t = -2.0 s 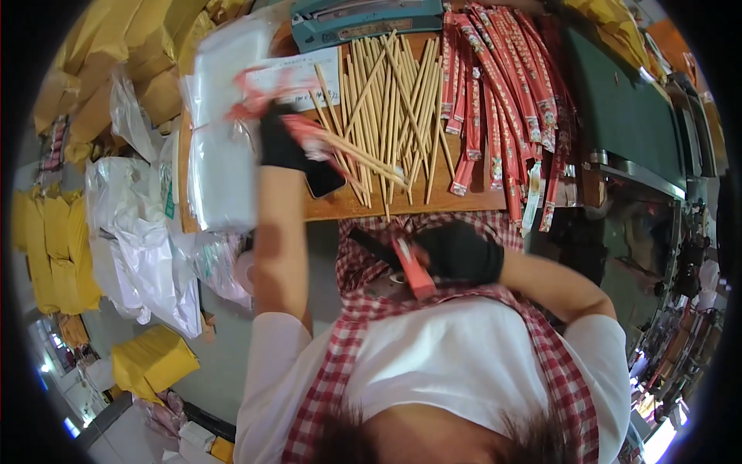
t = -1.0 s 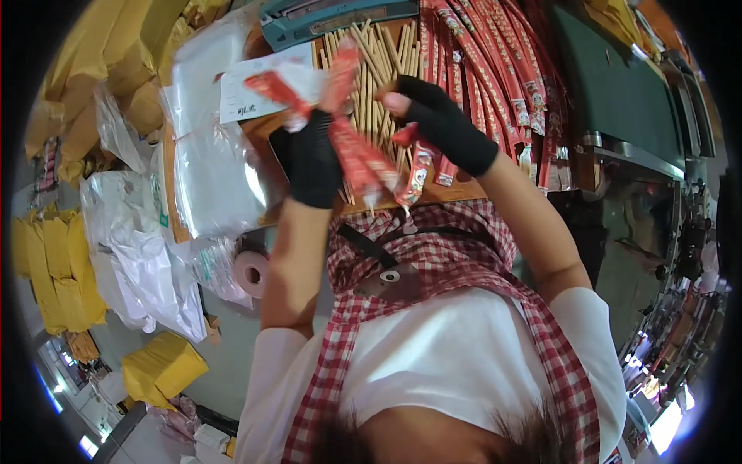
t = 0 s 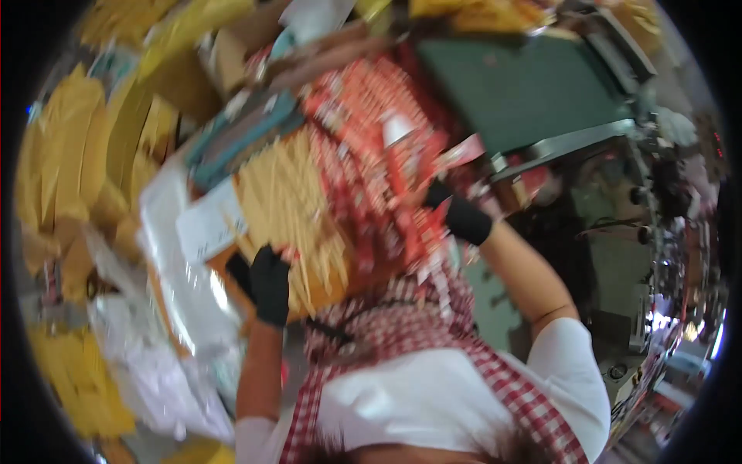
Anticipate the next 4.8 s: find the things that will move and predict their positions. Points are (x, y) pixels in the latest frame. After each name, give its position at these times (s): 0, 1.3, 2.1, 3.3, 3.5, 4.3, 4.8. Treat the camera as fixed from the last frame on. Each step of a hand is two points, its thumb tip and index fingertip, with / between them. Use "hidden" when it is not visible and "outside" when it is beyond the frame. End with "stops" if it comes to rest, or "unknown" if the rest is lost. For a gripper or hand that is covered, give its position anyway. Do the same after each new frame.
red chopstick wrappers: hidden hidden (270, 222) (219, 245) (293, 251) (290, 227) (316, 191)
left hand: (288, 248)/(290, 251) (366, 186)/(339, 177) (249, 206)/(263, 208) (212, 227)/(215, 235) (287, 226)/(289, 229) (298, 205)/(300, 206) (321, 194)/(319, 191)
right hand: (416, 201)/(406, 204) outside (325, 262)/(323, 245) (382, 244)/(386, 224) (440, 234)/(444, 217) (349, 160)/(346, 154) (351, 159)/(348, 148)

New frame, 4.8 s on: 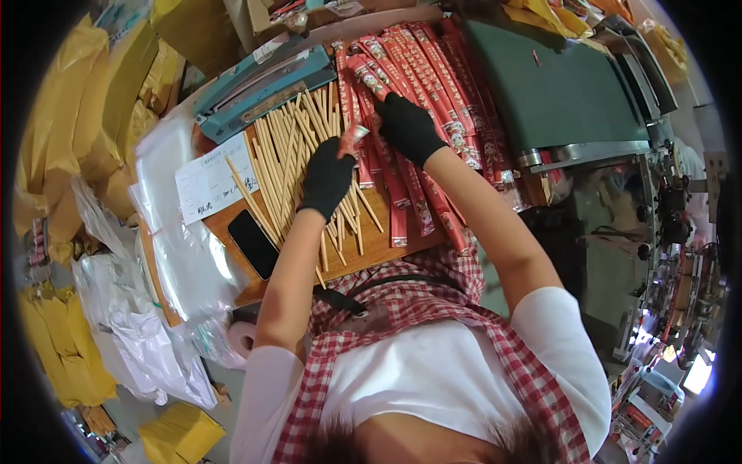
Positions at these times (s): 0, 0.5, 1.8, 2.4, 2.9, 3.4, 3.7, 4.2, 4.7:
red chopstick wrappers: (344, 148) (360, 178) (320, 162) (322, 211) (302, 212) (312, 203) (320, 201) (276, 191) (277, 187)
red chopstick packet: hidden hidden (357, 208) (345, 220) (337, 219) (379, 158) (365, 183) (401, 199) (320, 219)
left hand: (350, 153)/(346, 149) (354, 142)/(362, 148) (338, 121)/(345, 117) (308, 151)/(313, 148) (298, 144)/(299, 138) (311, 138)/(314, 146) (324, 143)/(327, 144) (247, 138)/(248, 154) (259, 133)/(268, 162)
right hand: (387, 121)/(386, 109) (370, 174)/(377, 152) (368, 205)/(363, 181) (354, 229)/(365, 224) (355, 246)/(373, 244) (368, 170)/(366, 169) (352, 181)/(346, 197) (384, 202)/(393, 214) (335, 222)/(331, 205)

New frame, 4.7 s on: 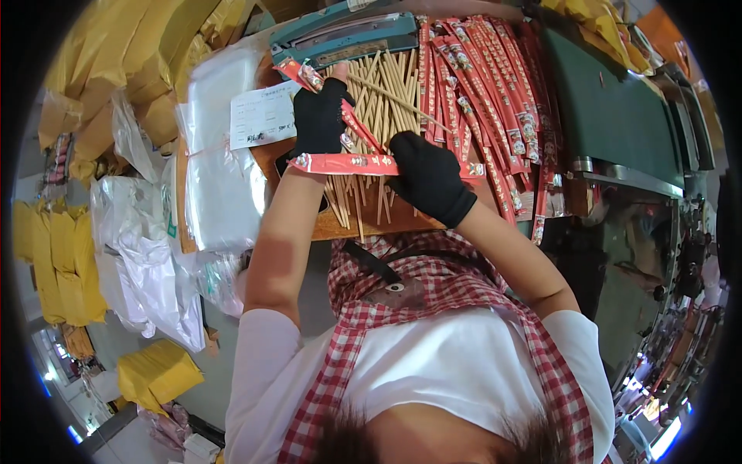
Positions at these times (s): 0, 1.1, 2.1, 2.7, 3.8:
red chopstick wrappers: (351, 122) (325, 113) (264, 125) (496, 114) (409, 184)
red chopstick packet: (383, 166) (352, 168) (441, 143) hidden hidden
left hand: (350, 65)/(348, 96) (292, 33)/(301, 60) (221, 96)/(224, 106) (369, 99)/(360, 76) (399, 195)/(389, 185)
right hand: (397, 173)/(398, 154) (370, 177)/(360, 148) (427, 151)/(431, 157) (492, 71)/(476, 72) (401, 187)/(392, 180)

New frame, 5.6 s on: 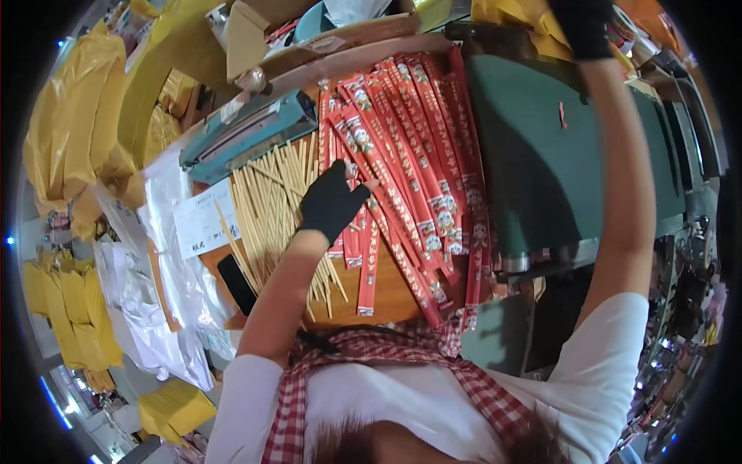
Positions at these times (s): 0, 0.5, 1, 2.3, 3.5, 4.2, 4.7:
red chopstick packet: hidden (364, 184) (288, 276) (299, 316) (284, 306) (236, 275) (230, 291)
pair of bamboo chopsticks: hidden hidden hidden (313, 235) (292, 240) hidden hidden
left hand: (368, 184)/(343, 175) (330, 239)/(328, 222) (293, 295)/(300, 295) (290, 323)/(300, 314) (285, 316)/(290, 317) (244, 285)/(240, 270) (242, 309)/(258, 301)
right hand: outside (344, 144)/(349, 137) (293, 229)/(297, 221) (312, 177)/(316, 186) (266, 247)/(264, 240) (246, 238)/(250, 235) (217, 236)/(224, 244)

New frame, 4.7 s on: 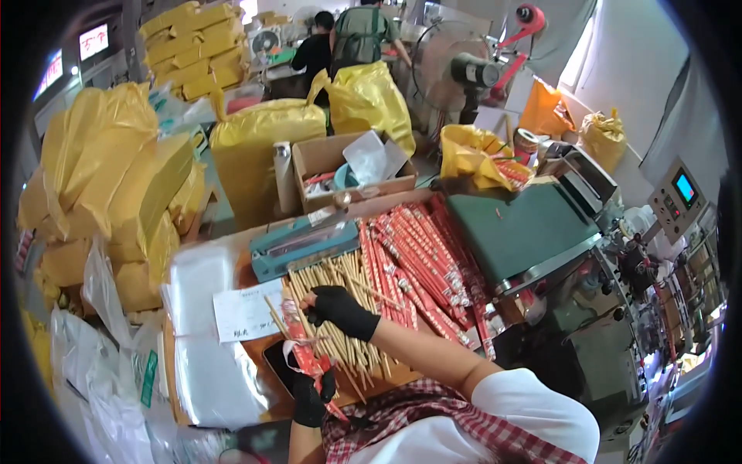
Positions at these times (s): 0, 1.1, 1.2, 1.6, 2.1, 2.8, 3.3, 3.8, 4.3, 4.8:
red chopstick packet: (304, 348) (340, 346) (355, 358) (330, 359) (298, 385) (334, 345) (298, 308) (303, 293) (250, 276) (198, 313)
red chopstick packet: hidden hidden hidden hidden hidden (414, 238) (318, 326) (331, 325) (258, 288) (192, 313)
left hand: (315, 365)/(327, 361) (345, 373)/(346, 372) (352, 380)/(355, 375) (348, 387)/(347, 380) (320, 405)/(321, 407) (329, 360)/(320, 347) (317, 319)/(317, 320) (323, 303)/(326, 301) (258, 275)/(263, 281) (207, 298)/(213, 301)
right hand: (309, 291)/(308, 303) (340, 291)/(331, 293) (359, 245)/(349, 252) (323, 299)/(326, 310) (351, 237)/(353, 244) (408, 258)/(416, 244) (361, 360)/(356, 350) (367, 357)/(373, 353) (371, 325)/(377, 321) (385, 358)/(393, 360)

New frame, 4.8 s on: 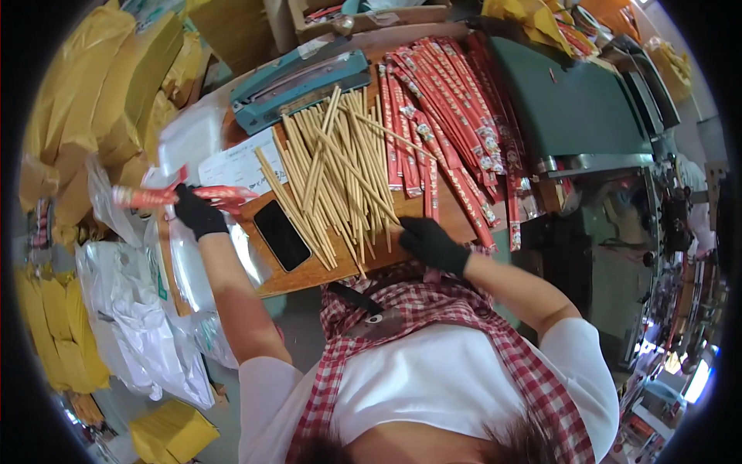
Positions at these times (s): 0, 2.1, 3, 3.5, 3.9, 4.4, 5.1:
red chopstick packet: hidden (439, 192) (422, 179) (394, 225) (357, 251) (341, 273) (309, 213)
left hand: (194, 174)/(201, 175) (407, 189)/(397, 181) (415, 212)/(421, 217) (386, 256)/(393, 264) (358, 268)/(368, 276) (357, 286)/(365, 292) (318, 233)/(299, 230)
right hand: (392, 231)/(402, 233) outside (435, 122)/(432, 125) (409, 164)/(413, 164) (384, 257)/(374, 240) (341, 284)/(345, 267) (394, 126)/(405, 118)

